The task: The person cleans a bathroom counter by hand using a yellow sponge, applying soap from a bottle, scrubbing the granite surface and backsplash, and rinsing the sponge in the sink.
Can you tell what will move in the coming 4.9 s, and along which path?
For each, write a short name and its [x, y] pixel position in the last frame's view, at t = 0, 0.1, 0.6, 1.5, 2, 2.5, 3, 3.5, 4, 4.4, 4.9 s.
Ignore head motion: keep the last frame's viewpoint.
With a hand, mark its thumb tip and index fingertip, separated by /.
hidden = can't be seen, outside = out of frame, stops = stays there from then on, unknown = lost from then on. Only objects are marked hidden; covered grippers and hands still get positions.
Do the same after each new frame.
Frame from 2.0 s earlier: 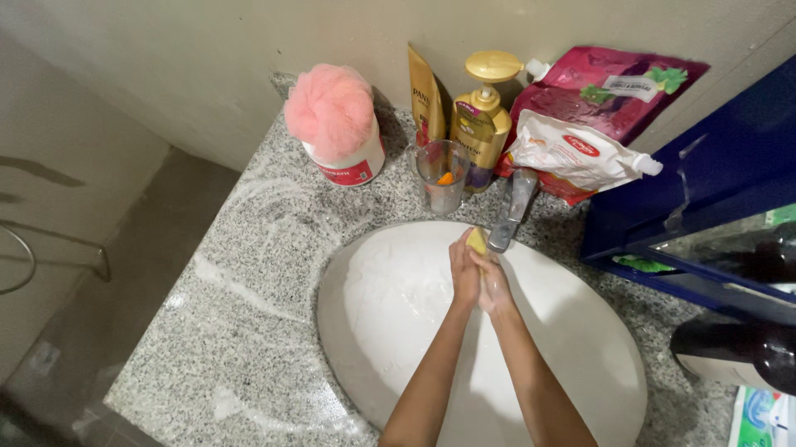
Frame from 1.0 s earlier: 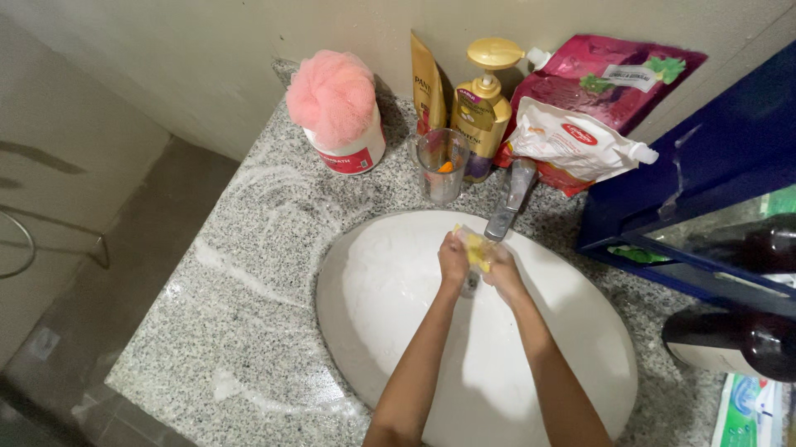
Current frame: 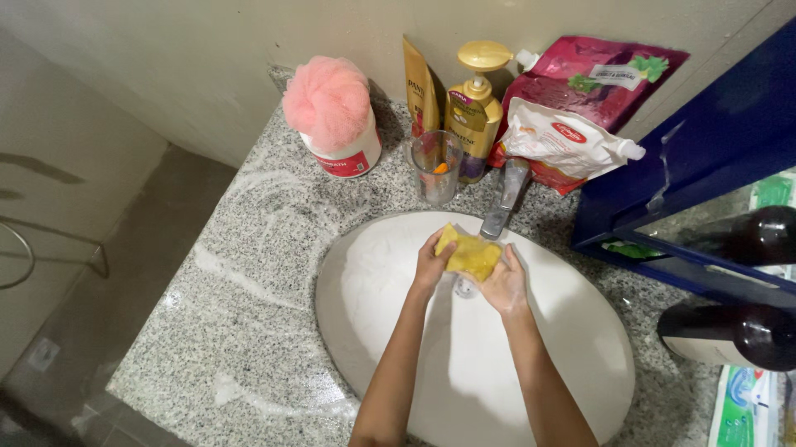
yellow sponge: [469, 253] [467, 258] [477, 266] [456, 251] [453, 254] [482, 259] [541, 247] [556, 201] [539, 241] [479, 273] [470, 283]
left hand: [455, 244]/[452, 231] [457, 242]/[457, 232] [473, 240]/[474, 228] [441, 232]/[446, 234] [432, 249]/[427, 249] [465, 250]/[467, 242] [516, 271]/[535, 258] [566, 235]/[568, 201] [532, 250]/[541, 233] [498, 266]/[484, 273] [475, 240]/[472, 252]
right hand: [507, 246]/[480, 242] [493, 247]/[471, 246] [477, 244]/[464, 240] [486, 270]/[477, 275] [536, 283]/[526, 290] [530, 299]/[516, 306] [536, 330]/[522, 335] [532, 346]/[518, 351] [515, 351]/[502, 358] [497, 348]/[485, 355] [497, 350]/[485, 358]

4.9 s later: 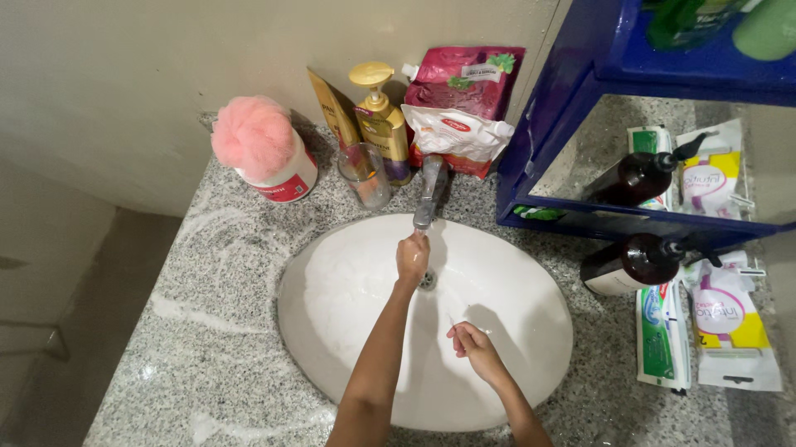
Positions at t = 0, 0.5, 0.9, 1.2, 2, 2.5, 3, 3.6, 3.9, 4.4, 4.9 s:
yellow sponge: [423, 272] [417, 283] [285, 400] outside outside outside outside outside outside outside outside
left hand: [422, 233]/[424, 244] [408, 263]/[423, 264] [261, 389]/[284, 359] outside outside outside outside outside outside outside outside
right hand: [460, 329]/[451, 339] [460, 323]/[449, 319] [360, 398]/[357, 382] outside outside outside outside outside outside outside outside

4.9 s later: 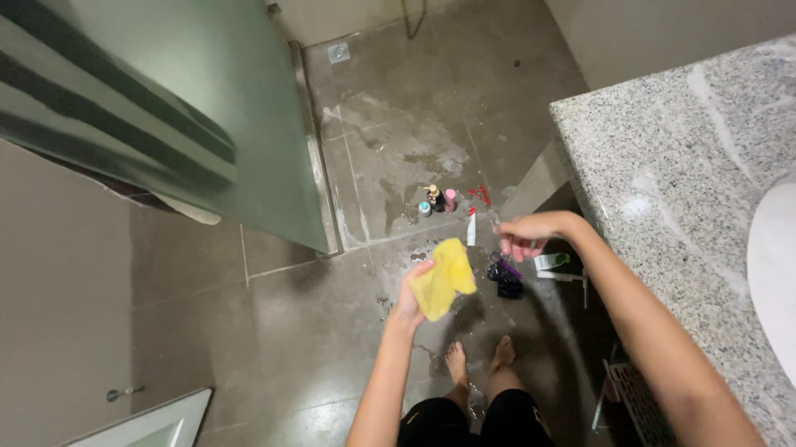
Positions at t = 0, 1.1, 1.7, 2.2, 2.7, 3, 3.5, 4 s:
yellow sponge: [443, 279] outside outside outside outside outside outside outside
left hand: [430, 262]/[455, 255] outside outside outside outside outside [752, 366]/[765, 354] [789, 309]/[794, 308]
right hand: [496, 228]/[509, 254] outside outside outside outside outside outside outside

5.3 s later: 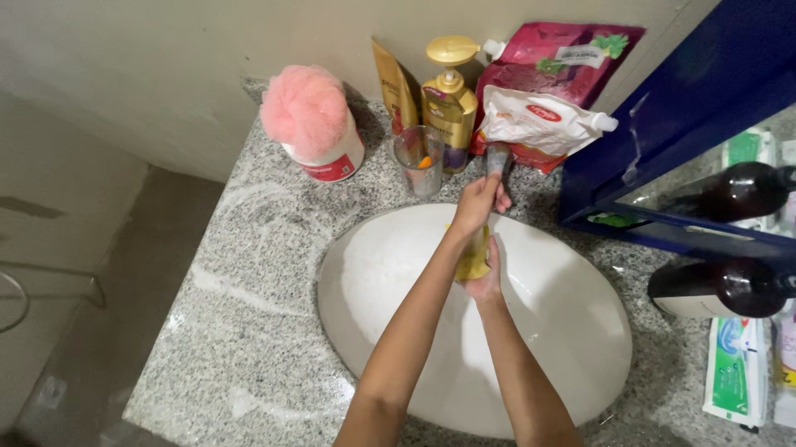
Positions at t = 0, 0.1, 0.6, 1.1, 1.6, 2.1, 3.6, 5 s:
yellow sponge: [471, 257] [473, 256] [478, 263] [362, 186] [354, 186] [460, 252] hidden [342, 223]
white and red tub topped with a pink bath pouf: [315, 130] [315, 130] [315, 130] [315, 130] [315, 130] [331, 132] [340, 145] [354, 138]
chrome faucet lever: [496, 176] [496, 174] [493, 181] [470, 185] stops
left hand: [496, 174]/[501, 193] [496, 174]/[502, 192] [489, 185]/[499, 198] [341, 285]/[352, 290] [334, 258]/[342, 262] [342, 189]/[303, 154] [303, 134]/[323, 125] [328, 144]/[324, 127]
right hand: [493, 239]/[468, 235] [493, 239]/[468, 234] [495, 246]/[474, 239] [353, 159]/[352, 176] [352, 174]/[362, 185] [475, 238]/[468, 229] [373, 170]/[381, 153] [343, 243]/[340, 223]

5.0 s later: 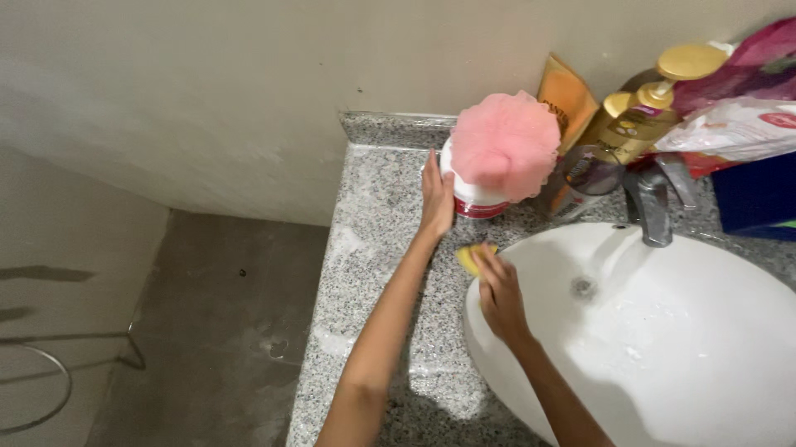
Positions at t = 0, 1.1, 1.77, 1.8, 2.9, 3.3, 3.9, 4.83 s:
yellow sponge: [474, 258] [366, 249] [608, 285] [610, 283] [370, 295] [387, 407] outside [553, 252]
left hand: [447, 172]/[430, 152] [334, 259]/[317, 239] [538, 331]/[528, 300] [541, 332]/[531, 302] [367, 403]/[339, 381] [363, 442]/[335, 416] outside/[402, 439] [500, 374]/[470, 347]
right hand: [480, 281]/[471, 258] [369, 260]/[344, 249] [643, 284]/[615, 264] [646, 282]/[617, 262] [357, 312]/[352, 294] [403, 397]/[380, 401] outside [570, 229]/[548, 229]

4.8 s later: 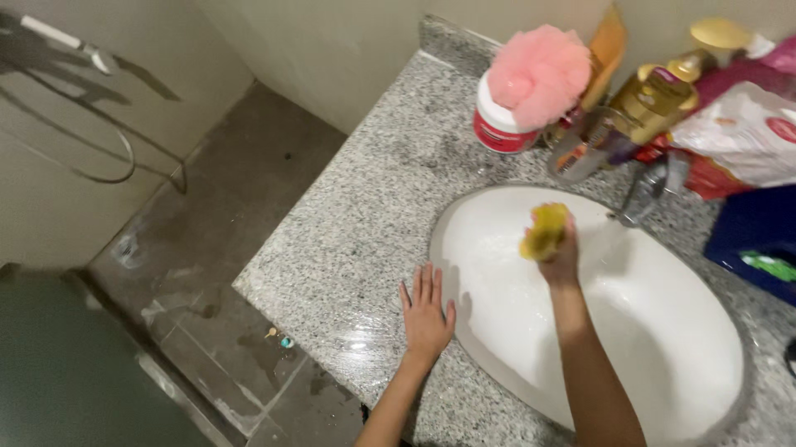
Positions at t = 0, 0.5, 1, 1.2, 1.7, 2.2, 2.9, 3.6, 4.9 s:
yellow sponge: [545, 231] [384, 196] [407, 237] [400, 239] [525, 311] [582, 250] [358, 212] [311, 324] [566, 264]
left hand: [450, 300]/[436, 268] [372, 289]/[350, 266] [380, 328]/[361, 299] [384, 342]/[365, 310] [485, 379]/[478, 340] [495, 347]/[483, 320] [323, 285]/[301, 267] [311, 349]/[308, 334] [517, 377]/[508, 355]
right hand: [569, 216]/[551, 209] [368, 201]/[371, 195] [409, 253]/[397, 242] [392, 248]/[380, 240] [532, 323]/[523, 306] [611, 242]/[593, 231] [352, 222]/[345, 203] [311, 335]/[301, 354] [601, 261]/[571, 244]

